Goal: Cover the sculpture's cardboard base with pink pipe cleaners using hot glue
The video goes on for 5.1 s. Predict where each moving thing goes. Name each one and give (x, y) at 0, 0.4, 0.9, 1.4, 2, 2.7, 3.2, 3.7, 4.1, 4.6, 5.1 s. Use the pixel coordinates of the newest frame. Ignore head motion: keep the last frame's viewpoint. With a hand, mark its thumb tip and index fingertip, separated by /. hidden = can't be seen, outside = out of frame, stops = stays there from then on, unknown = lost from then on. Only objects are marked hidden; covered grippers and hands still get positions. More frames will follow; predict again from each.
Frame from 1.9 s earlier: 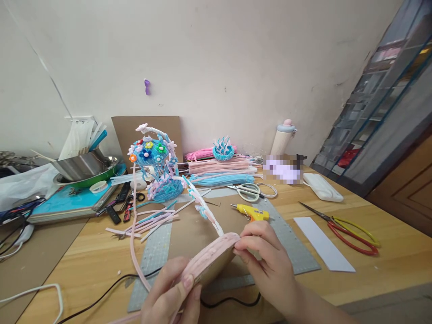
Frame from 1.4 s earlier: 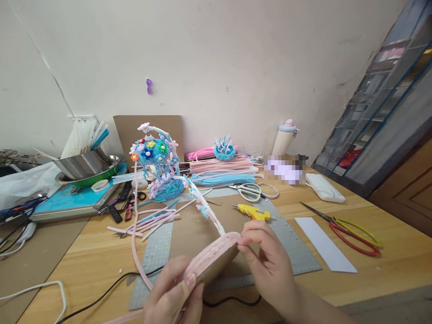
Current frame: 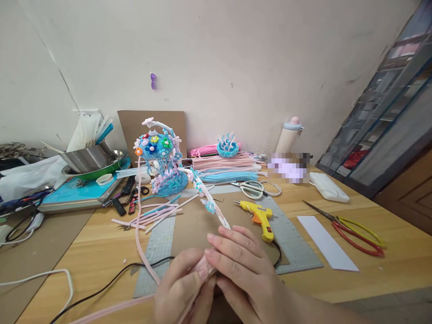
cardboard-based sculpture with flower stem: (207, 266) (204, 273) (206, 264) (217, 245) (213, 244) (212, 245) (209, 245) stops
long pink pipe cleaner: (121, 307) (156, 311) (151, 309) (133, 226) (120, 251) (109, 262) (104, 268) (103, 254) (106, 267) (102, 253) (97, 230)
yellow hot glue gun: (259, 213) (259, 213) (259, 213) (259, 213) (259, 213) (260, 213) (283, 210) (282, 252) (281, 254) (278, 249) (275, 249)
left hand: (208, 277)/(208, 271) (206, 280)/(198, 253) (206, 277)/(212, 252) (211, 247)/(220, 255) (215, 253)/(224, 217) (199, 225)/(211, 226) (194, 223)/(204, 226) (194, 221)/(209, 230) (194, 222)/(204, 223) (187, 222)/(204, 231) (185, 222)/(203, 226)
right hand: (226, 274)/(206, 257) (233, 268)/(211, 255) (233, 272)/(228, 234) (241, 256)/(232, 227) (241, 254)/(230, 227) (258, 216)/(263, 220) (284, 225)/(277, 229) (274, 266)/(260, 256) (270, 265)/(270, 268) (269, 260)/(263, 248) (266, 262)/(259, 248)

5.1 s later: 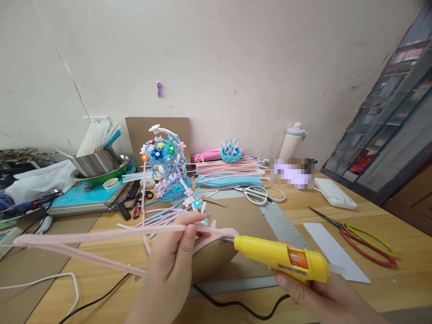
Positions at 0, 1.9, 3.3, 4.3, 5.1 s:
long pink pipe cleaner: (108, 235) (139, 203) (111, 240) (140, 294) (163, 297)
yellow hot glue gun: (281, 257) hidden (255, 220) stops
left hand: (191, 227)/(208, 232) (202, 210)/(212, 215) (183, 241)/(195, 256) (180, 258)/(184, 269) (180, 265)/(181, 287)

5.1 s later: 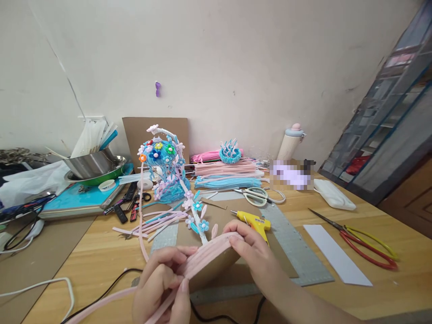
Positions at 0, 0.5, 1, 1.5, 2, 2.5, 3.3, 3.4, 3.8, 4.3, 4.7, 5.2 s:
cardboard-based sculpture with flower stem: (210, 258) (210, 259) (210, 253) (216, 250) (215, 248) (211, 250) (211, 254) (208, 253) (218, 254) (217, 254) (214, 257) (211, 260)
long pink pipe cleaner: (162, 308) (159, 307) (124, 276) (155, 297) (144, 295) (151, 298) (163, 300) (158, 299) (162, 303) (170, 297) (170, 299) (164, 300)
left hand: (180, 272)/(181, 297) (178, 268)/(180, 291) (192, 247)/(196, 259) (197, 252)/(203, 265) (194, 248)/(198, 261) (198, 249)/(202, 261) (196, 252)/(203, 264) (193, 254)/(199, 266) (188, 262)/(193, 277) (189, 268)/(196, 281) (187, 270)/(192, 286) (185, 268)/(190, 283)
right hand: (227, 235)/(225, 241) (233, 257)/(219, 230) (226, 245)/(216, 230) (233, 243)/(228, 218) (229, 260)/(228, 217) (222, 263)/(207, 227) (220, 269)/(205, 231) (220, 271)/(204, 234) (241, 226)/(228, 225) (235, 234)/(228, 235) (235, 237)/(226, 240) (219, 249)/(208, 244)

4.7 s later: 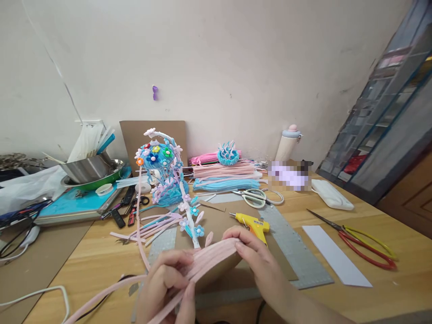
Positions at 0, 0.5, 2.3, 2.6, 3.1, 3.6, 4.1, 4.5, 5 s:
cardboard-based sculpture with flower stem: (212, 262) (208, 265) (203, 270) (203, 268) (219, 263) (217, 265) (212, 266) (212, 267) (204, 272)
long pink pipe cleaner: (167, 308) (161, 309) (122, 284) (132, 269) (162, 301) (166, 303) (161, 303) (161, 306) (157, 310)
left hand: (185, 276)/(190, 294) (183, 275)/(187, 290) (150, 284)/(150, 257) (199, 280)/(196, 244) (212, 259)/(218, 262) (205, 265)/(210, 271) (198, 269)/(204, 273) (195, 271)/(201, 278) (198, 273)/(203, 280)
right hand: (233, 241)/(225, 245) (217, 254)/(206, 249) (229, 249)/(215, 251) (225, 251)/(212, 251) (236, 244)/(218, 228) (223, 239)/(205, 237) (215, 239)/(200, 253) (218, 236)/(201, 247) (204, 250)/(200, 268)

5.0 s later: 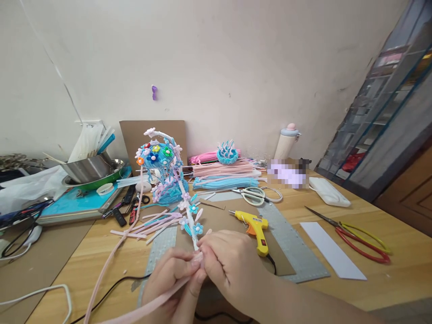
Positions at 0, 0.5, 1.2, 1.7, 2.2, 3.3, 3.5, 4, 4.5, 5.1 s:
long pink pipe cleaner: (159, 302) (164, 304) (161, 305) (163, 302) (170, 307) (158, 303) (157, 305) stops
left hand: (198, 268)/(202, 273) (196, 273)/(202, 274) (195, 270)/(198, 277) (188, 270)/(191, 282) (194, 273)/(198, 286) (185, 271)/(188, 283) (188, 271)/(190, 283) (190, 272)/(191, 286) (190, 271)/(193, 282) (188, 274)/(190, 282)
right hand: (204, 245)/(200, 262) (204, 245)/(207, 268) (205, 245)/(202, 264) (231, 241)/(217, 237) (228, 239)/(218, 244) (211, 260)/(201, 232) (212, 262)/(201, 234) (220, 268)/(206, 233) (235, 264)/(221, 251) (205, 266)/(192, 258)

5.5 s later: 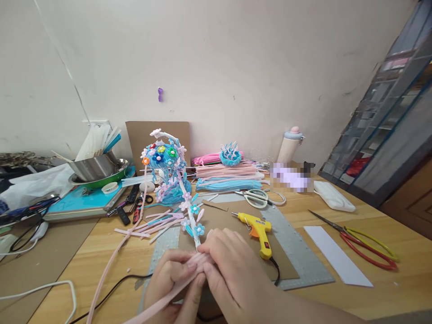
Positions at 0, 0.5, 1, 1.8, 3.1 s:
cardboard-based sculpture with flower stem: (205, 267) (205, 266) (205, 267) (204, 267) (213, 267)
long pink pipe cleaner: (162, 303) (173, 305) (171, 305) (167, 304) (174, 307)
left hand: (195, 272)/(198, 277) (198, 275)/(209, 264) (202, 272)/(211, 267) (199, 271)/(204, 281) (198, 277)/(202, 288)
right hand: (208, 262)/(201, 263) (210, 259)/(203, 265) (213, 260)/(203, 265) (211, 260)/(200, 260) (236, 284)/(225, 245)

